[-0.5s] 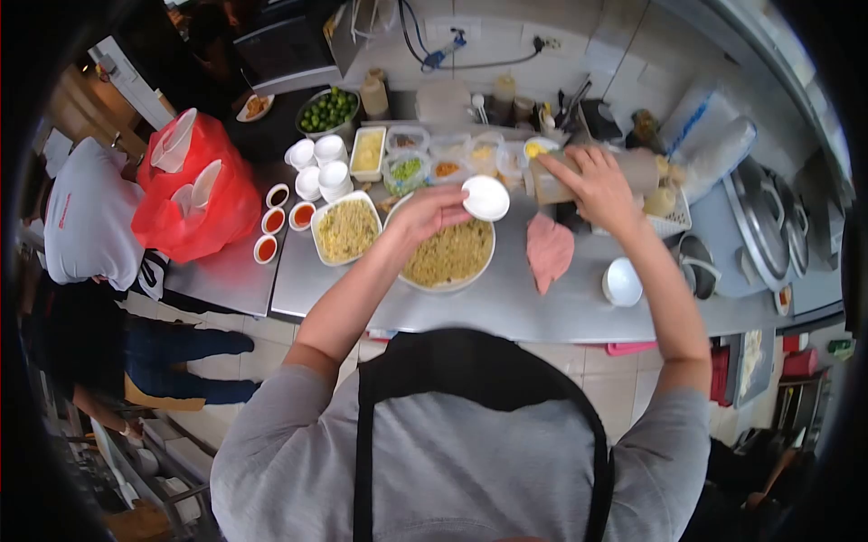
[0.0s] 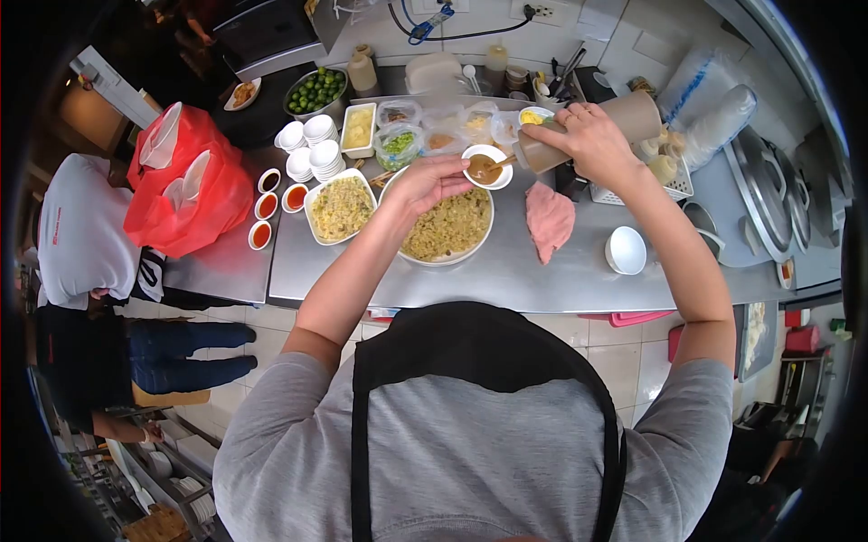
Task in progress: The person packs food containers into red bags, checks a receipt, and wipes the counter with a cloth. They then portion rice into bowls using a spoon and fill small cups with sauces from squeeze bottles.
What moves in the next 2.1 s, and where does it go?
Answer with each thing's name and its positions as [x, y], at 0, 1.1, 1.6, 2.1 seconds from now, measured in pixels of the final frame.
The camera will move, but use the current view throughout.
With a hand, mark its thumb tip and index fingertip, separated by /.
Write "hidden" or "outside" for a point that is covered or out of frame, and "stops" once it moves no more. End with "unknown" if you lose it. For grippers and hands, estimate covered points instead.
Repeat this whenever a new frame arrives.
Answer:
small white sauce cup: [487, 167] [291, 235] [287, 255] [292, 230]
squeeze bottle of brown sauce: [591, 131] [703, 158] [681, 160] [685, 169]
left hand: [464, 155]/[472, 157] [280, 246]/[282, 244] [278, 263]/[279, 261] [273, 245]/[276, 244]
right hand: [577, 137]/[530, 122] [686, 150]/[723, 152] [660, 137]/[673, 124] [550, 216]/[546, 206]

